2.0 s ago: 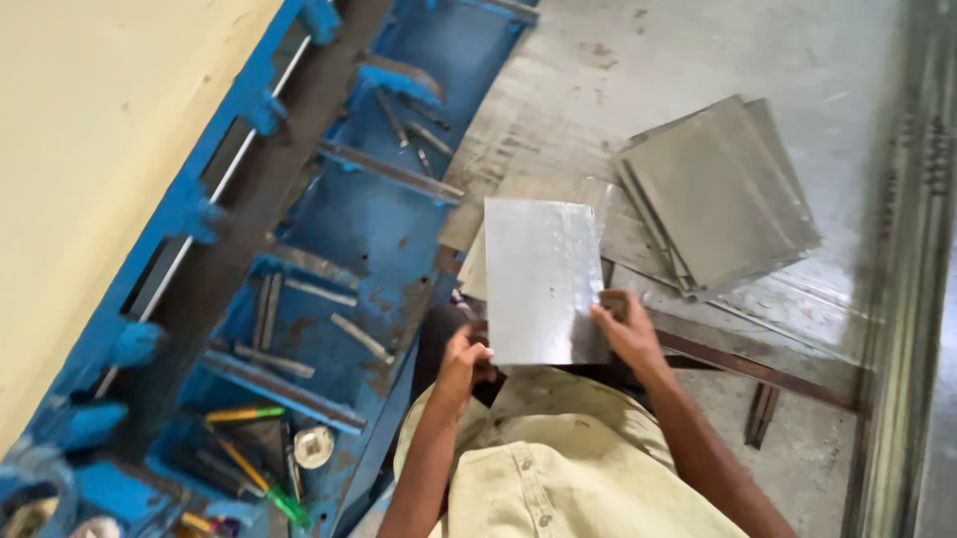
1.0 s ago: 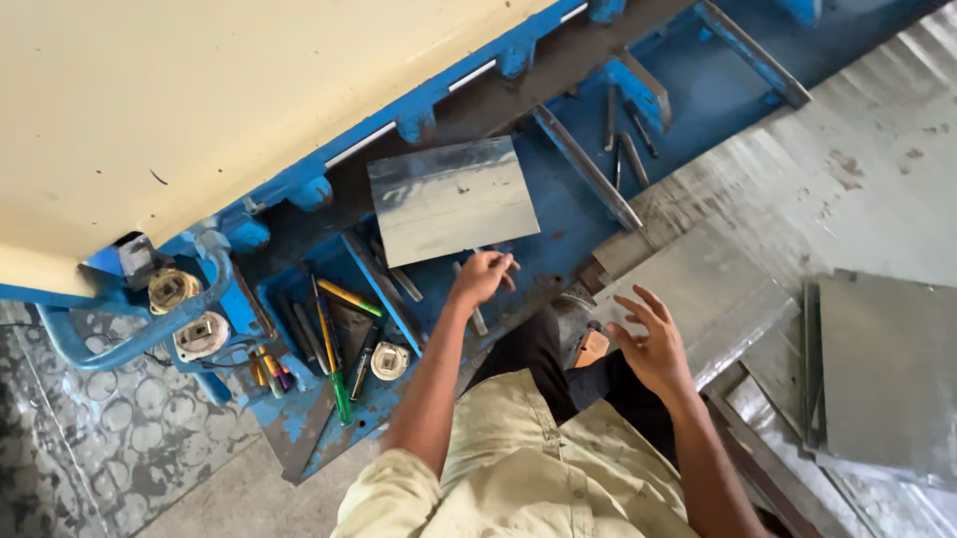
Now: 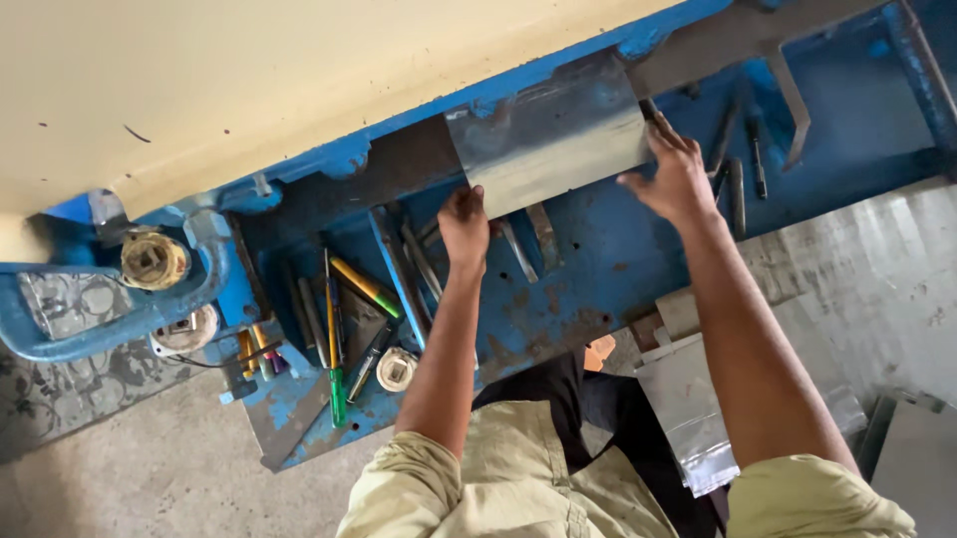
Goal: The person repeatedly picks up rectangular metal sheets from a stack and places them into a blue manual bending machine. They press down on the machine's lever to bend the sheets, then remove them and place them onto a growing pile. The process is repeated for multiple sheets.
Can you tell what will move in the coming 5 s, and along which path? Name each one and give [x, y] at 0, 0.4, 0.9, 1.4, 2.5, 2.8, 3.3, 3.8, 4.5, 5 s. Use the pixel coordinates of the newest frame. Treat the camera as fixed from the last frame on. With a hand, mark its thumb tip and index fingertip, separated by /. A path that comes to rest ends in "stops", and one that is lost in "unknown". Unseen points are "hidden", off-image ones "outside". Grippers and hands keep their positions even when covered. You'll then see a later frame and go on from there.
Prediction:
rectangular metal sheet: [550, 138] [569, 125] [551, 131] [545, 136] [554, 129] [556, 130] [549, 134] [552, 128] [539, 133] [530, 190]
left hand: [480, 186]/[486, 191] [497, 168]/[500, 170] [486, 173]/[490, 170] [481, 175]/[479, 171] [486, 169]/[486, 166] [489, 171]/[491, 168] [486, 171]/[492, 171] [487, 166]/[492, 172] [479, 174]/[487, 175] [491, 236]/[484, 240]
right hand: [628, 175]/[649, 117] [654, 140]/[674, 106] [633, 143]/[657, 110] [626, 145]/[650, 111] [628, 142]/[653, 107] [632, 143]/[657, 108] [632, 144]/[651, 112] [633, 143]/[649, 115] [622, 161]/[643, 121] [663, 228]/[670, 212]

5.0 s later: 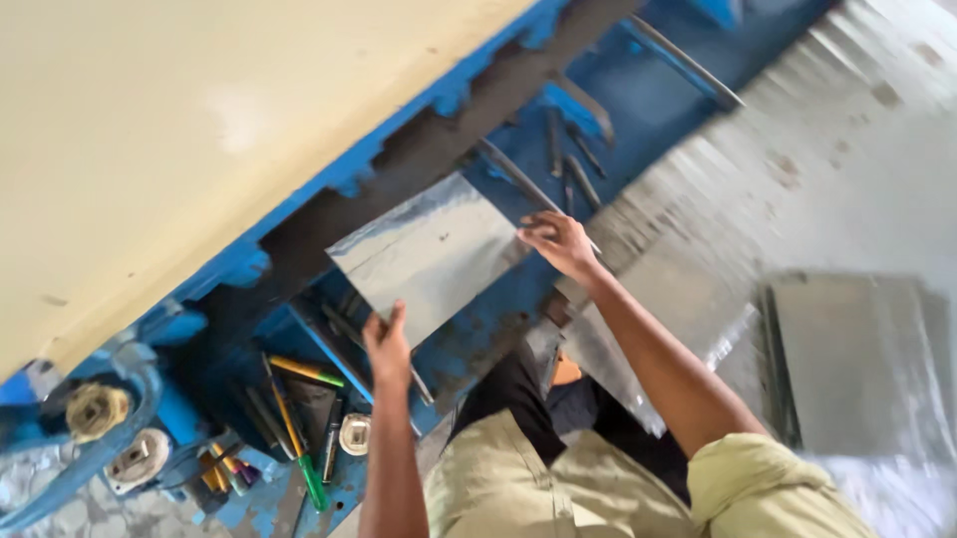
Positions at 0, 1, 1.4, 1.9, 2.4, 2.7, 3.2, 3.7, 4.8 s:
rectangular metal sheet: [429, 257] [853, 340] stops
rectangular metal sheet: [680, 306] [680, 306] [680, 306] [679, 337] [569, 378] [543, 413] [432, 227] [429, 205] [430, 184]
left hand: [400, 305]/[401, 311] [593, 361]/[574, 336] [584, 354]/[567, 341] [569, 365]/[559, 356] [469, 383]/[460, 365] [444, 380]/[439, 381] [373, 263]/[387, 280] [384, 251]/[394, 257] [386, 239]/[394, 244]
right hand: [524, 234]/[527, 220] [936, 506]/[898, 503] [742, 443]/[732, 436] [700, 396]/[707, 396] [648, 420]/[656, 388] [609, 412]/[601, 387] [578, 278]/[570, 259] [500, 195]/[478, 168] [490, 166]/[477, 140]

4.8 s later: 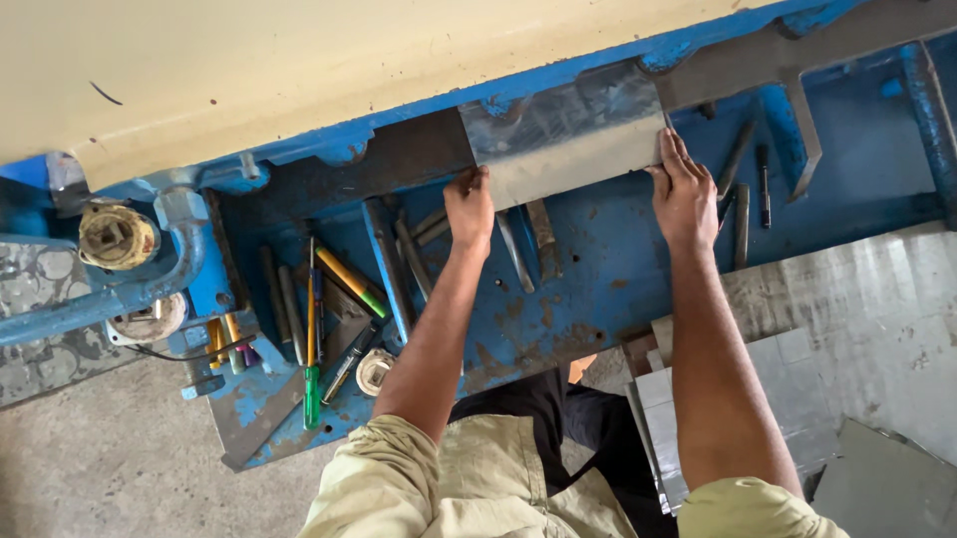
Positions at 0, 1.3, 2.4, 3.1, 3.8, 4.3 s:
rectangular metal sheet: [568, 134] [562, 140] [561, 137] [557, 135] [589, 345] [760, 517]
left hand: [484, 168]/[486, 175] [482, 169]/[486, 176] [481, 164]/[493, 178] [484, 163]/[492, 171] [512, 336]/[511, 330] [656, 453]/[662, 431]
right hand: [655, 167]/[666, 128] [666, 168]/[666, 134] [661, 165]/[658, 134] [655, 184]/[664, 140] [729, 458]/[706, 431] outside

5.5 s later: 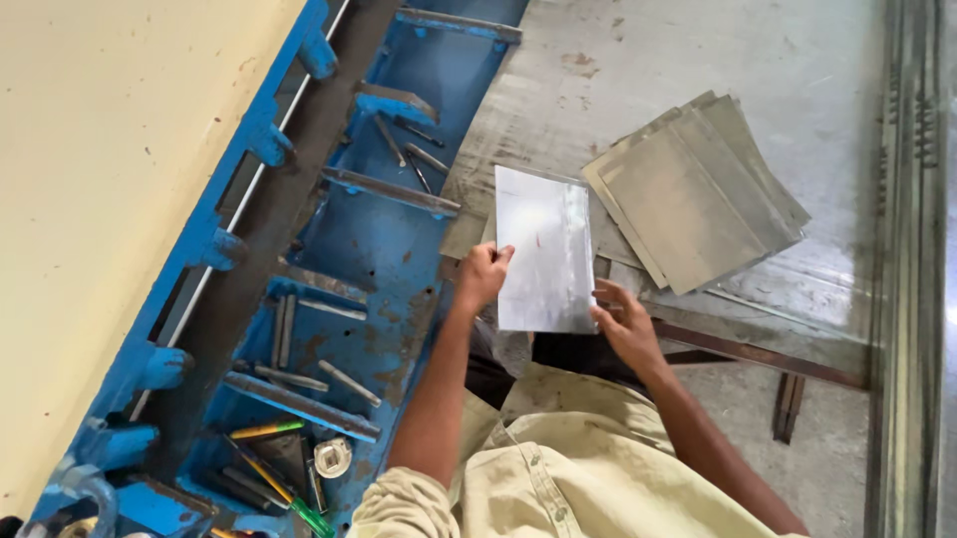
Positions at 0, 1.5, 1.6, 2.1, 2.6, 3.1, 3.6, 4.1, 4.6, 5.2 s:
rectangular metal sheet: [544, 251] [357, 287] [320, 283] [290, 272] [263, 247] [266, 233] stops
left hand: [509, 246]/[497, 259] [306, 338]/[317, 335] [275, 335]/[292, 339] [239, 320]/[252, 322] [260, 307]/[257, 304] [249, 296]/[266, 301] [243, 291]/[263, 301] stops
right hand: [595, 309]/[598, 283] [445, 334]/[435, 297] [422, 321]/[407, 284] [361, 263]/[309, 252] [309, 205]/[284, 192] [307, 204]/[288, 178] [302, 199]/[281, 172] stops

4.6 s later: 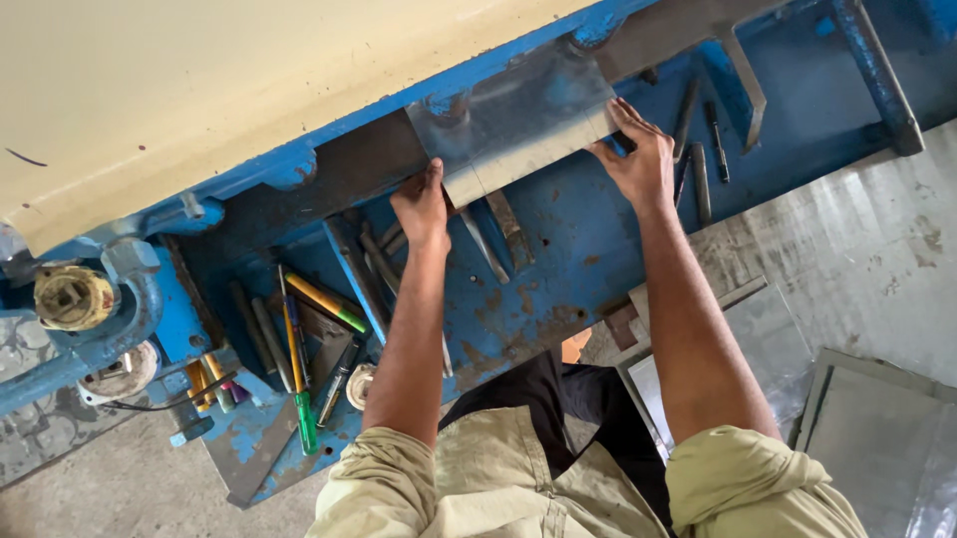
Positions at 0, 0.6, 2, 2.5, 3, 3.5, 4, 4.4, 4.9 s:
rectangular metal sheet: [514, 126] [512, 122] [518, 125] [517, 122] [517, 127] [509, 125] [578, 285] [688, 516] [894, 536]
left hand: [438, 162]/[440, 175] [437, 160]/[437, 173] [441, 160]/[444, 185] [440, 160]/[442, 190] [440, 160]/[443, 187] [442, 168]/[442, 188] [465, 281]/[473, 283] [611, 420]/[611, 428] [680, 402]/[678, 358]
right hand: [589, 146]/[612, 99] [588, 143]/[609, 98] [590, 146]/[613, 99] [589, 147]/[611, 101] [587, 150]/[611, 106] [587, 154]/[606, 106] [724, 345]/[716, 303] outside/[726, 531] outside

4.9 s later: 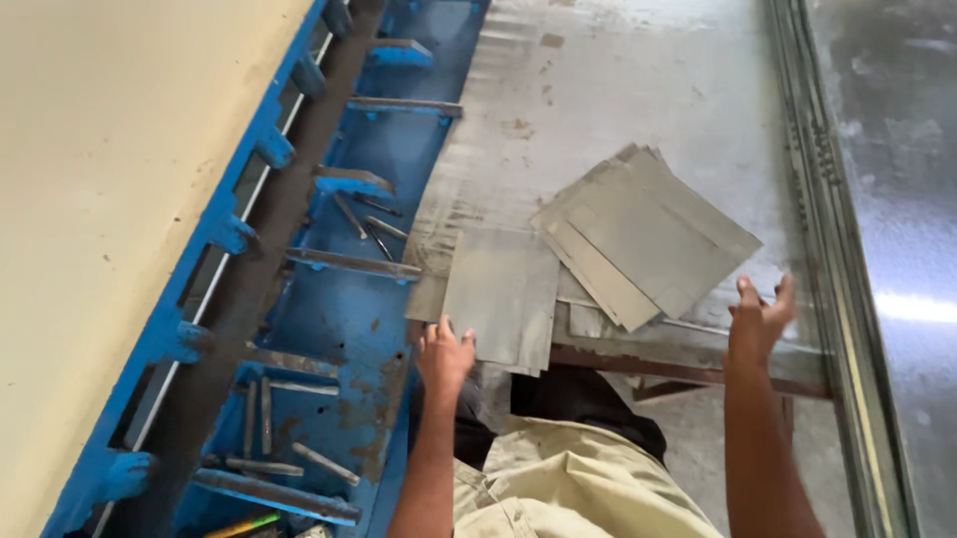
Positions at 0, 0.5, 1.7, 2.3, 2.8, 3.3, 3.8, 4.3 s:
metal sheet with printed logo: [498, 296] [505, 296] [458, 332] [427, 330] [277, 369] [327, 361] [393, 383] [416, 371]
left hand: [471, 324]/[443, 309] [478, 301]/[474, 314] [395, 376]/[377, 358] [448, 395]/[424, 351] [276, 411]/[265, 404] [305, 417]/[295, 403] [356, 410]/[351, 397] [377, 399]/[372, 385]
right hand: [735, 276]/[770, 267] [594, 317]/[603, 292] [539, 339]/[546, 317] [513, 376]/[485, 348] outside [446, 439]/[439, 408] [638, 267]/[661, 247] [650, 276]/[682, 262]

